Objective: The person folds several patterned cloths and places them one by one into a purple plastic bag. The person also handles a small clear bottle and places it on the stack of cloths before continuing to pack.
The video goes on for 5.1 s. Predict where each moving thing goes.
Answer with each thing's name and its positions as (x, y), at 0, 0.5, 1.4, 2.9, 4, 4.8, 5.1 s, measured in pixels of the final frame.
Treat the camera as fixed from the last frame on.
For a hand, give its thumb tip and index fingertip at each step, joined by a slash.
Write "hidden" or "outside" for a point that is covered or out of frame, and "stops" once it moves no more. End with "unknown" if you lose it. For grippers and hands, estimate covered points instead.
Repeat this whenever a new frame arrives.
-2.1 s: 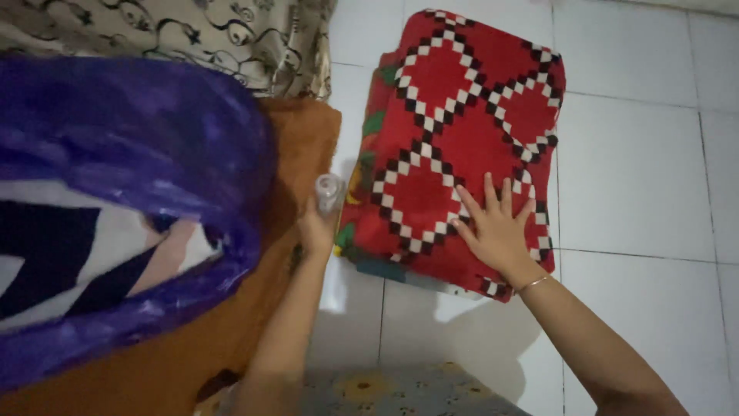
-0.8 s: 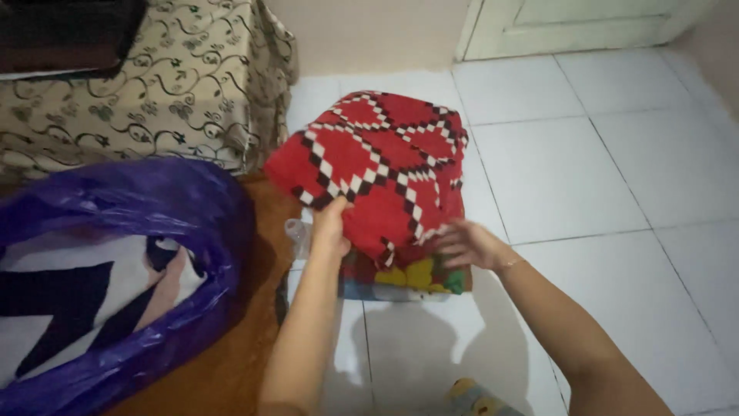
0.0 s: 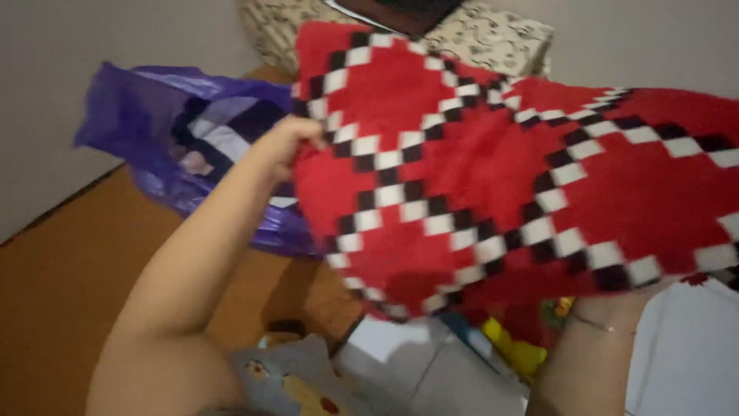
red blanket with black-and-white diamond pattern: (485, 179) (304, 222) (308, 178) (276, 172) (268, 190) (275, 186) (275, 180)
purple plastic bag: (202, 156) (202, 156) (202, 156) (250, 177) (244, 187) (260, 172) (259, 172)
left hand: (321, 144)/(344, 136) (185, 189)/(180, 182) (199, 146)/(184, 115) (308, 164)/(285, 139) (364, 182)/(377, 134) (378, 233)/(388, 163) (355, 157)/(348, 135)
right hand: (491, 226)/(468, 231) (406, 208)/(411, 213) (361, 175)/(402, 149) (360, 217)/(361, 207) (403, 175)/(403, 164) (431, 149)/(432, 155) (385, 174)/(393, 156)

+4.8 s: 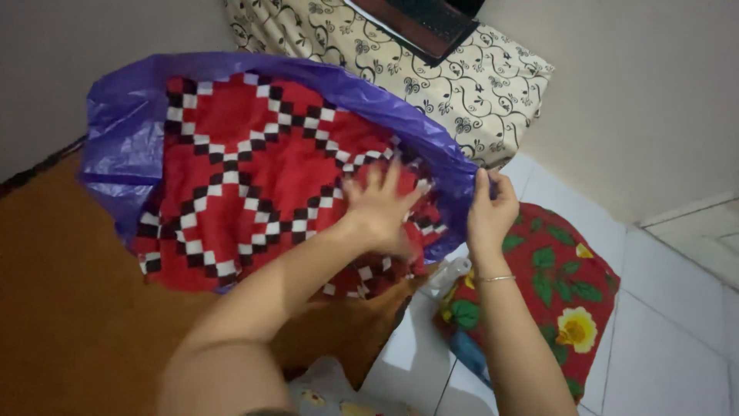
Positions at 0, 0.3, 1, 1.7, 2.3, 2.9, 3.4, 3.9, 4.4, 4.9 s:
red blanket with black-and-white diamond pattern: (283, 183) (283, 173) (295, 188) (292, 181) (314, 168) (308, 162) (317, 161) (327, 164) (318, 148) (334, 167)
purple plastic bag: (277, 173) (277, 175) (293, 181) (293, 181) (296, 173) (308, 177) (295, 165) (294, 166) (305, 160) (321, 173)
left hand: (412, 258)/(429, 180) (388, 164)/(380, 137) (302, 138)/(282, 103) (300, 151)/(287, 127) (110, 149)/(94, 117) (395, 219)/(421, 197) (437, 219)/(434, 211) (437, 238)/(444, 229) (435, 199)/(428, 167) (358, 178)/(332, 135)
right hand: (482, 172)/(480, 177) (431, 197)/(442, 177) (389, 203)/(388, 179) (330, 189)/(342, 149) (230, 194)/(228, 166) (453, 225)/(485, 197) (482, 205)/(491, 185) (489, 192)/(495, 170) (481, 129)/(484, 127) (509, 124)/(521, 131)

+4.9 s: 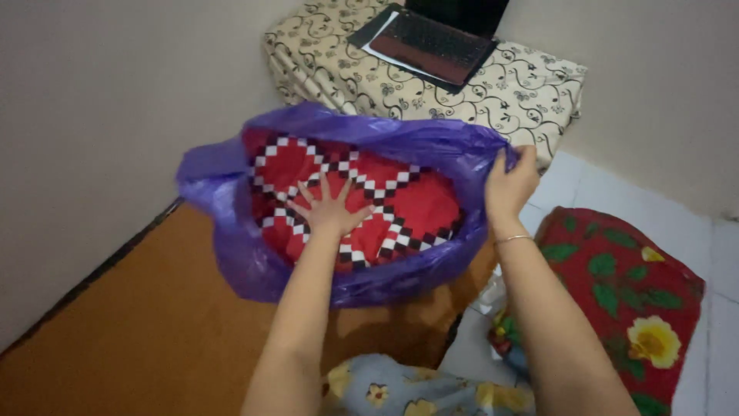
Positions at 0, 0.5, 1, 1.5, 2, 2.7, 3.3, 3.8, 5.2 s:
red blanket with black-and-white diamond pattern: (352, 202) (326, 209) stops
small clear bottle: (488, 285) (488, 285) (482, 284) (497, 272) (628, 300) (618, 298) (534, 286) (515, 274) (586, 284)
purple plastic bag: (346, 206) (374, 202) stops
left hand: (374, 209)/(348, 174) (386, 223)/(367, 193) (482, 296)/(476, 273) (501, 284)/(485, 264) (617, 295)/(637, 286) (581, 306)/(588, 284) (502, 306)/(502, 283) (480, 296)/(479, 272) (541, 292)/(532, 268)
right hand: (503, 146)/(516, 150) (540, 208)/(559, 188) (624, 311)/(639, 311) (620, 304)/(605, 302) (672, 309)/(628, 291) (678, 296)/(650, 282) (619, 298)/(645, 288) (625, 265)/(650, 256) (589, 331)/(566, 318)

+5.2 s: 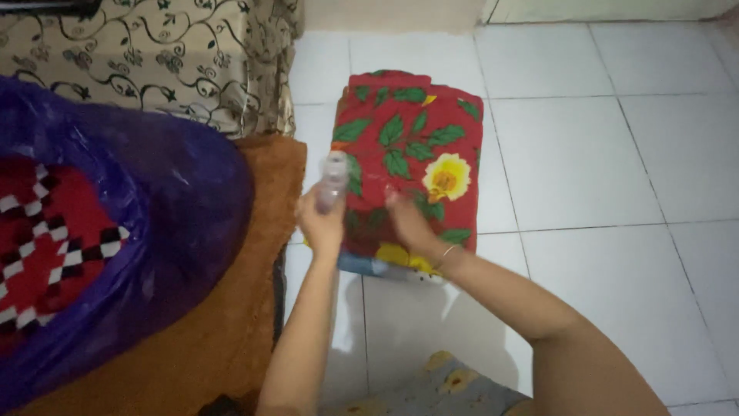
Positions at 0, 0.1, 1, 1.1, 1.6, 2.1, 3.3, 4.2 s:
red floral blanket: (406, 168) (406, 168) (406, 168) (406, 168) (406, 168) (381, 143) (62, 81) (1, 285)
small clear bottle: (331, 183) (306, 198) (290, 240) (290, 241) (289, 247) stops
left hand: (341, 201)/(319, 184) (322, 204)/(298, 200) (308, 248)/(279, 236) (311, 253)/(275, 241) (337, 247)/(322, 242) (374, 165)/(367, 161) outside outside
right hand: (406, 199)/(388, 199) (381, 243)/(383, 228) (396, 224)/(382, 189) (387, 253)/(368, 209) (384, 251)/(373, 209) (392, 176)/(375, 139) (264, 113)/(215, 68) (105, 205)/(88, 164)

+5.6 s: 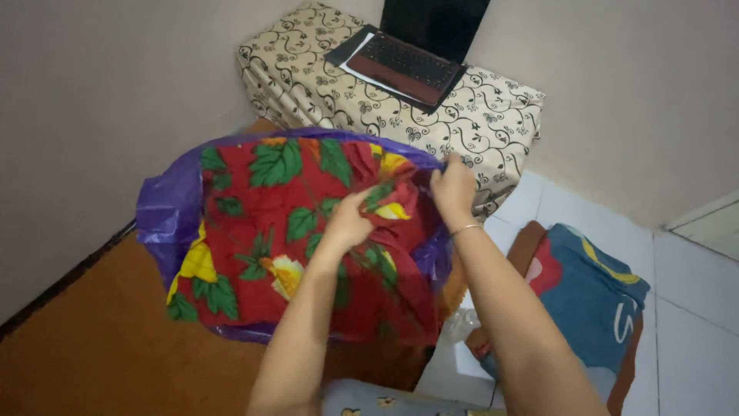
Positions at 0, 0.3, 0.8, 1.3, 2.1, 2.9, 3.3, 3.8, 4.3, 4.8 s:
red floral blanket: (312, 237) (321, 231) (320, 220) (316, 208) (341, 231) (315, 239) (341, 214) (338, 210) (359, 214) (357, 206)
purple plastic bag: (298, 231) (298, 229) (305, 220) (310, 214) (327, 224) (334, 230) (342, 214) (326, 212) (339, 215) (346, 206)
left hand: (367, 218)/(374, 184) (418, 194)/(409, 185) (428, 201)/(397, 173) (410, 241)/(416, 209) (360, 205)/(351, 168) (240, 216)/(194, 169) (210, 244)/(214, 228) (209, 212)/(197, 194) (472, 225)/(454, 178) (461, 195)/(449, 169)
right hand: (437, 173)/(442, 165) (433, 176)/(445, 176) (450, 216)/(442, 200) (452, 249)/(458, 234) (382, 116)/(379, 111) (323, 193)/(325, 152) (247, 226)/(259, 186) (396, 206)/(408, 156) (499, 176)/(501, 174) (513, 156)/(521, 160)

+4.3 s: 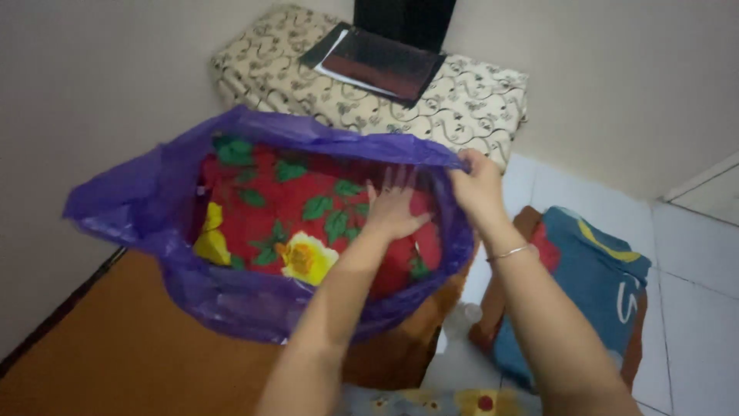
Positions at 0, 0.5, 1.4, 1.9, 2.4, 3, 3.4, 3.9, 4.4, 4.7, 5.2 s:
red floral blanket: (318, 217) (316, 209) (320, 206) (314, 239) (309, 220) (309, 220) (309, 220) (309, 220) (309, 220) (309, 220) hidden
small clear bottle: (462, 318) (462, 318) (462, 318) (462, 318) (462, 318) (476, 302) (555, 269) (574, 275) (510, 277) (432, 303) (425, 298)
purple plastic bag: (294, 222) (299, 211) (306, 205) (285, 237) (378, 234) stops
left hand: (432, 215)/(409, 168) (420, 185)/(405, 160) (292, 177)/(253, 142) (276, 184)/(260, 165) (409, 169)/(396, 152) (516, 255)/(515, 247) (541, 250)/(537, 248) (585, 263)/(579, 233) (492, 268)/(503, 265) (423, 294)/(434, 295) (413, 292)/(422, 294)
right hand: (450, 161)/(452, 159) (461, 138)/(470, 142) (465, 124)/(473, 124) (411, 214)/(423, 176) (453, 251)/(447, 240) (484, 289)/(485, 278) (614, 271)/(593, 270) (592, 293)/(572, 280) (575, 290)/(563, 288) (495, 348)/(496, 318) (496, 396)/(490, 364)

